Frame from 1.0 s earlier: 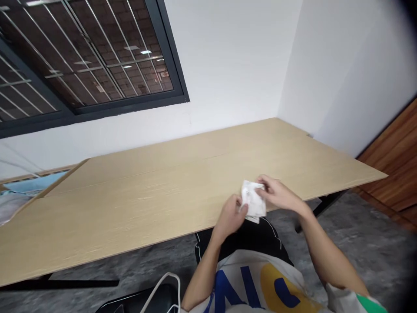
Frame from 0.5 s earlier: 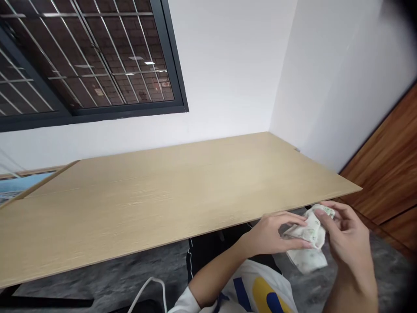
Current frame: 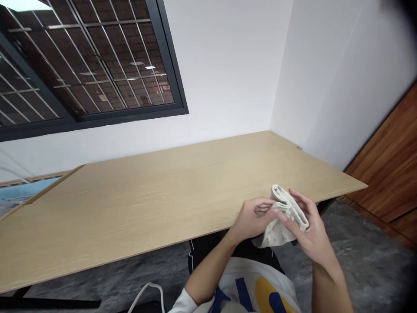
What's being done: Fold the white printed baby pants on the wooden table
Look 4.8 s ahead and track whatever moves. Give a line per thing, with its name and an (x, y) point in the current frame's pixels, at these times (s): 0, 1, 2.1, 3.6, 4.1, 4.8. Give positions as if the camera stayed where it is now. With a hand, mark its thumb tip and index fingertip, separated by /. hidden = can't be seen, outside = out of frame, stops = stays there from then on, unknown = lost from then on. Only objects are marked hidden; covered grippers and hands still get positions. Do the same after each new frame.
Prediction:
white printed baby pants: (282, 217) (215, 192) (203, 188) (190, 199) (189, 193) (190, 200)
left hand: (282, 211)/(282, 206) (189, 172)/(185, 174) (250, 212)/(241, 212) (188, 230)/(183, 226) (203, 240)/(198, 230) (200, 239)/(198, 225)
right hand: (282, 213)/(289, 193) (223, 161)/(218, 163) (215, 165)/(216, 165) (177, 173)/(178, 171) (179, 236)/(166, 231) (185, 182)/(183, 175)

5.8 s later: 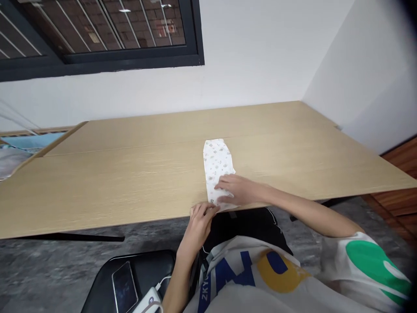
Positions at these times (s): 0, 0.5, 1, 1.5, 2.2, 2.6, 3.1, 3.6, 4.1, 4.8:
white printed baby pants: (219, 170) (222, 185) (223, 177) (218, 172) (220, 171) (220, 171) (218, 170) (225, 180) (222, 179) (221, 177)
left hand: (210, 215)/(220, 208) (218, 224)/(222, 223) (221, 216)/(221, 203) (230, 200)/(224, 185) (231, 199)/(224, 186) (231, 200)/(224, 186) (214, 190)/(216, 187) (215, 196)/(216, 195) (212, 185)/(209, 189) (226, 186)/(218, 172)
right hand: (218, 200)/(214, 190) (236, 223)/(232, 227) (226, 166)/(221, 166) (213, 154)/(208, 154) (207, 182)/(198, 174) (208, 169)/(203, 158) (219, 172)/(214, 165) (239, 192)/(230, 191) (233, 173)/(232, 168) (226, 184)/(219, 171)

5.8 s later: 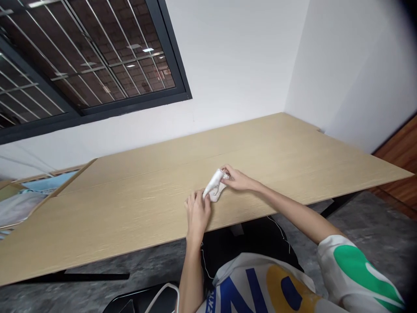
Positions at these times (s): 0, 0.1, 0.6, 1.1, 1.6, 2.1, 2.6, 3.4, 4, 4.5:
white printed baby pants: (215, 185) (215, 186) (212, 185) (214, 184) (214, 184) (224, 190) (361, 245) (336, 224) (321, 219) (255, 210)
left hand: (208, 196)/(207, 190) (209, 196)/(205, 189) (226, 200)/(218, 191) (226, 201)/(221, 193) (208, 191)/(204, 192) (220, 192)/(219, 195) (342, 256)/(333, 234) (347, 247)/(341, 221) (320, 215)/(311, 215) (211, 175)/(208, 180)
right hand: (221, 180)/(218, 173) (218, 175)/(217, 167) (208, 177)/(203, 168) (211, 187)/(204, 181) (216, 177)/(213, 168) (225, 182)/(224, 179) (359, 213)/(363, 216) (341, 223)/(338, 201) (324, 223)/(318, 193) (301, 186)/(296, 178)

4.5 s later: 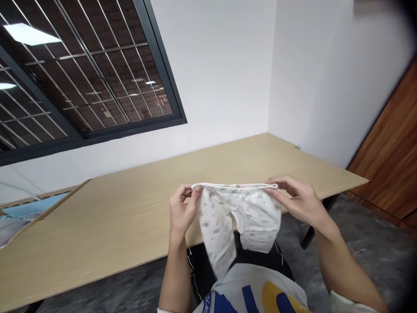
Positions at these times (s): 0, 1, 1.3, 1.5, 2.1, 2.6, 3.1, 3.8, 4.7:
white printed baby pants: (236, 213) (209, 199) (209, 196) (212, 196) (208, 194) (201, 200) (197, 207) stops
left hand: (200, 185)/(198, 190) (193, 185)/(192, 183) (196, 183)/(193, 179) (208, 184)/(205, 183) (245, 209)/(243, 214) (206, 217)/(208, 229) (181, 234)/(182, 242) (210, 242)/(203, 238) (208, 244)/(203, 229)
right hand: (269, 191)/(267, 185) (217, 174)/(215, 176) (217, 172)/(214, 173) (218, 171)/(215, 171) (218, 172)/(217, 170) (202, 171)/(202, 165) (187, 180)/(186, 175) (185, 246)/(170, 243) (188, 195)/(185, 191)

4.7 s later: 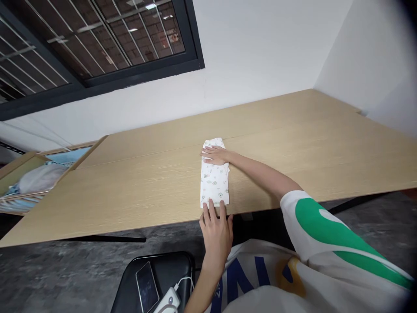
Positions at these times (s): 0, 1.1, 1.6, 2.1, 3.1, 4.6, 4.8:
white printed baby pants: (214, 176) (218, 180) (221, 185) (220, 177) (220, 176) (226, 185) (226, 184)
left hand: (227, 216)/(222, 201) (215, 223)/(226, 214) (214, 230)/(215, 227) (233, 207)/(227, 193) (236, 208)/(229, 195) (217, 194)/(216, 197) (217, 191)/(214, 193)
right hand: (204, 162)/(200, 157) (233, 222)/(228, 217) (232, 186)/(226, 184) (219, 157)/(217, 160) (212, 191)/(203, 183) (238, 180)/(234, 179) (237, 176)/(235, 170)

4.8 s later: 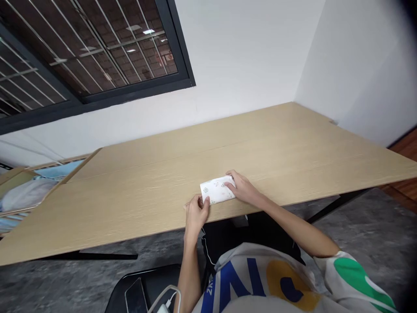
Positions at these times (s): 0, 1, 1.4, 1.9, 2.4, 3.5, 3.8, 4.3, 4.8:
white printed baby pants: (217, 190) (219, 190) (219, 189) (219, 178) (222, 181) (221, 180) (225, 182) (331, 226) (393, 254)
left hand: (208, 198)/(206, 200) (215, 200)/(206, 188) (220, 202)/(212, 187) (213, 190)/(205, 182) (229, 196)/(221, 185) (214, 190)/(208, 188) (218, 193)/(218, 190) (309, 240)/(308, 228) (409, 305)/(390, 243)
right hand: (226, 182)/(224, 176) (230, 196)/(225, 181) (234, 197)/(222, 183) (225, 166)/(223, 158) (219, 170)/(215, 160) (226, 176)/(222, 168) (230, 179)/(227, 174) (341, 209)/(342, 202) (386, 218)/(388, 207)

